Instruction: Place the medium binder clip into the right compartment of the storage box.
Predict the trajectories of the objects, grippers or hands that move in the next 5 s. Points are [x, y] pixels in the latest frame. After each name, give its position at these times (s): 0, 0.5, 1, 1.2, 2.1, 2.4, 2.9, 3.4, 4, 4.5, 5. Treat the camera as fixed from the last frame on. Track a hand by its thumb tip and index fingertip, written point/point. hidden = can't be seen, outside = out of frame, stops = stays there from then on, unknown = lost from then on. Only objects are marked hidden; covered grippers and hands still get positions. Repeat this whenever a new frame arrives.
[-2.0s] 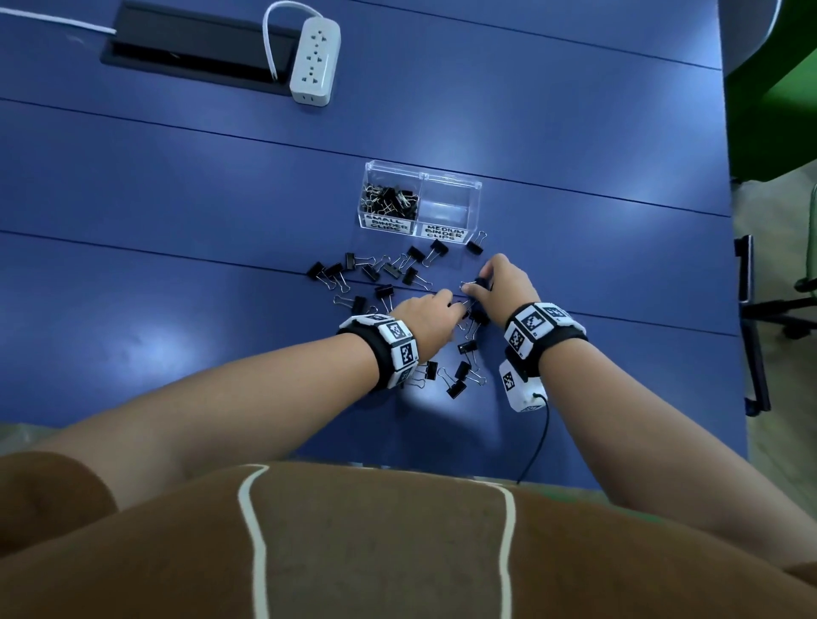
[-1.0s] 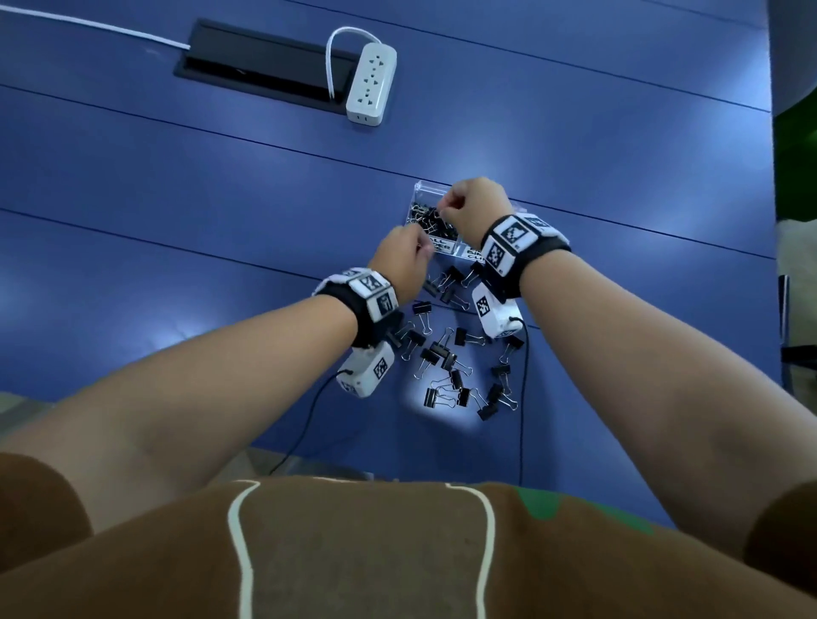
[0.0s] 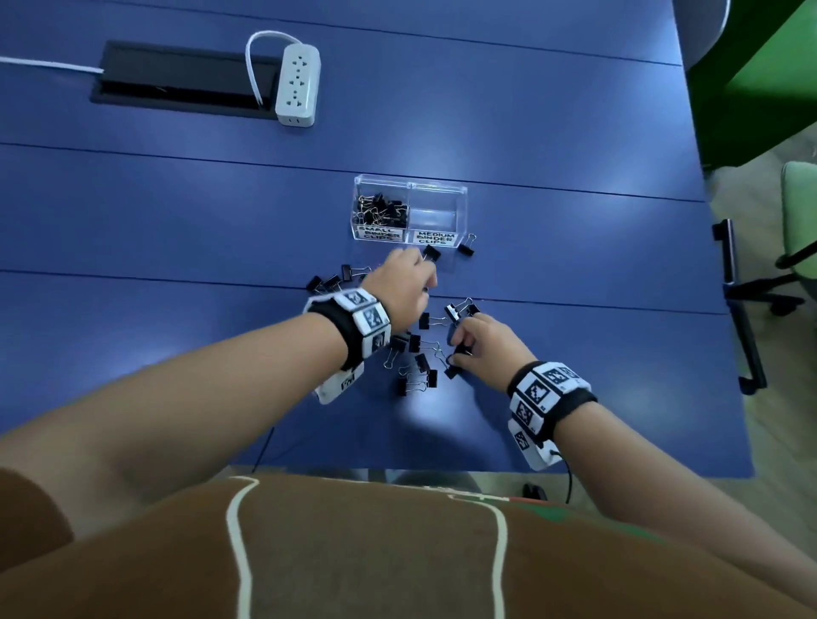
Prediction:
black binder clip: [466, 249] [466, 249] [466, 249] [466, 249] [466, 249] [466, 256] [478, 304] hidden hidden hidden hidden
black binder clip: hidden hidden hidden hidden [467, 375] [467, 375] [467, 375] [465, 377] [459, 291] [458, 193] hidden
left hand: [423, 291]/[428, 284] [425, 320]/[426, 302] [403, 290]/[403, 277] [401, 290]/[405, 277] [424, 224]/[424, 212] [438, 206]/[439, 192] [415, 283]/[438, 263] [419, 290]/[425, 283] [426, 215]/[435, 198] [378, 299]/[382, 277] [374, 309]/[374, 297]
right hand: [454, 359]/[456, 346] [473, 319]/[471, 307] [462, 324]/[445, 297] [459, 324]/[448, 313] [471, 202]/[465, 200] [462, 268]/[470, 259] [482, 308]/[473, 298] [470, 384]/[457, 370] [469, 311]/[455, 310] [458, 196]/[440, 195] [420, 280]/[399, 273]

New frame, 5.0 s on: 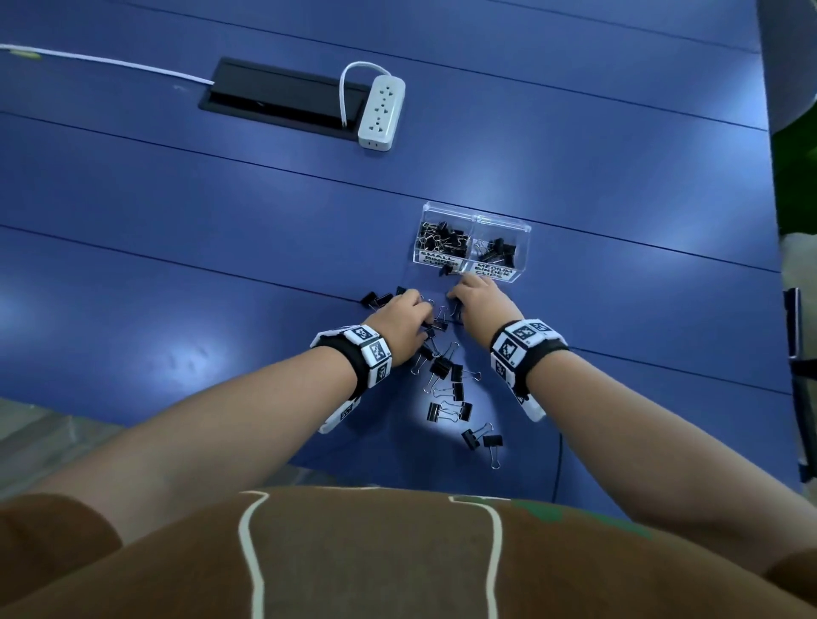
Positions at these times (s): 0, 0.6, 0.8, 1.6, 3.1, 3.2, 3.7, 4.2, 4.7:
left hand: [423, 332]/[424, 321] [433, 309]/[443, 289] [438, 295]/[442, 294] [469, 254]/[481, 244] [411, 307]/[416, 282] [391, 296]/[397, 272] [398, 301]/[404, 282] [395, 299]/[405, 295] [448, 284]/[448, 281]
right hand: [471, 310]/[451, 300] [512, 277]/[506, 278] [511, 247]/[505, 244] [462, 337]/[447, 322] [465, 329]/[458, 331] [471, 324]/[467, 328] [451, 365]/[440, 346] [457, 354]/[452, 351] [506, 238]/[503, 227]

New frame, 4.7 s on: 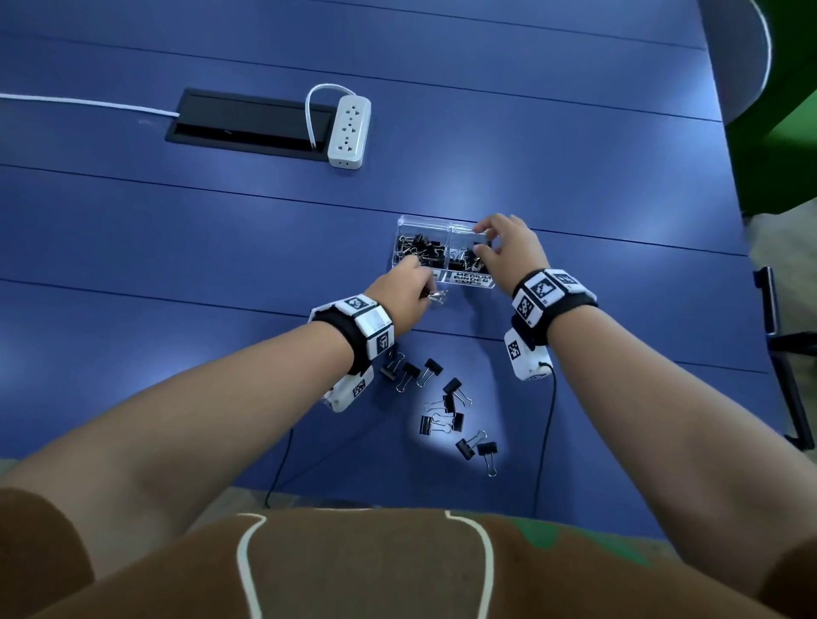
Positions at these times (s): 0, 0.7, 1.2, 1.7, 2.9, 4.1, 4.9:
black binder clip: [426, 425] [426, 425] [426, 425] [426, 425] [426, 425] [450, 430] [449, 403]
black binder clip: [457, 421] [457, 421] [457, 421] [457, 421] [457, 421] [489, 422] hidden
black binder clip: [486, 449] [486, 449] [486, 449] [486, 449] [486, 449] [486, 449] [505, 378]
left hand: [429, 296]/[428, 293] [463, 303]/[470, 290] [441, 371]/[436, 356] [410, 363]/[419, 347] [461, 277]/[464, 267] [449, 439]/[451, 418] [432, 409]/[434, 401]
right hand: [481, 246]/[478, 236] [450, 397]/[447, 381] [475, 354]/[470, 355] [450, 383]/[451, 359] [477, 383]/[464, 375] [502, 440]/[497, 438] [499, 387]/[498, 381]

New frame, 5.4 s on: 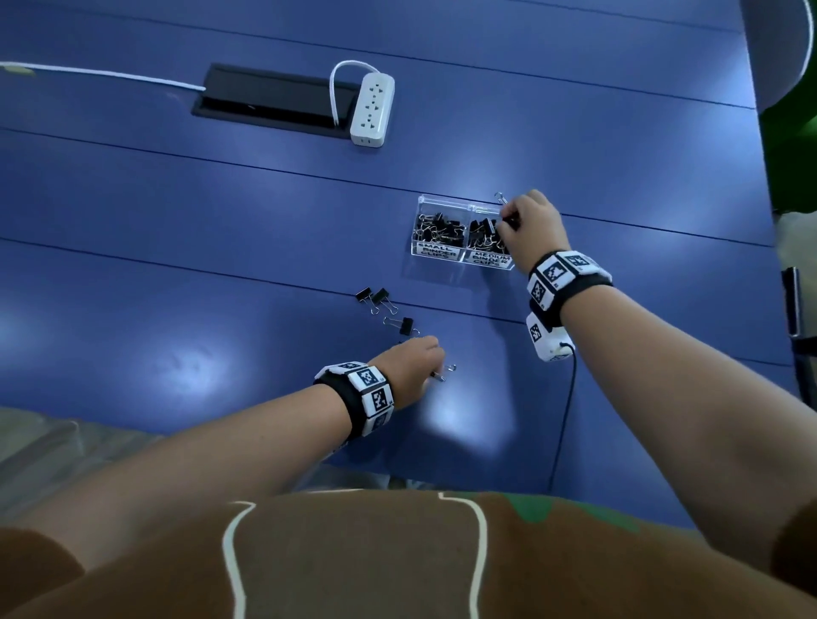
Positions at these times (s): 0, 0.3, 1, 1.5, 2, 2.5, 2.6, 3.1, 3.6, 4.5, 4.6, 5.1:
black binder clip: [380, 297] [380, 297] [380, 297] [380, 297] [385, 299] [390, 313] [390, 315] [410, 306] hidden hidden hidden hidden
black binder clip: [406, 327] [406, 327] [406, 327] [406, 327] [403, 327] [500, 263] [529, 231] [482, 239] hidden hidden hidden hidden
black binder clip: [404, 348] [404, 348] [440, 332] [467, 321] hidden hidden hidden hidden hidden hidden hidden hidden
black binder clip: [440, 373] [424, 292] hidden hidden hidden hidden hidden hidden hidden hidden hidden hidden
black binder clip: [511, 219] [504, 236] hidden hidden hidden hidden hidden hidden hidden hidden hidden hidden
left hand: [422, 372]/[432, 374] [426, 301]/[430, 294] [483, 242]/[495, 231] [374, 246]/[385, 239] [373, 315]/[389, 285] [385, 321]/[387, 311] [387, 320]/[387, 316] [407, 312]/[409, 306] [476, 246]/[481, 237] [428, 203]/[434, 197] [422, 200]/[421, 193] [420, 174]/[428, 178]
right hand: [505, 222]/[507, 221] [503, 235]/[500, 238] [442, 376]/[435, 373] [477, 318]/[460, 311] [399, 341]/[407, 321] [487, 275]/[494, 255] [515, 243]/[520, 223] [480, 245]/[475, 234] [513, 249]/[507, 247] [503, 223]/[493, 225] [503, 229]/[492, 227] [536, 198]/[523, 207]

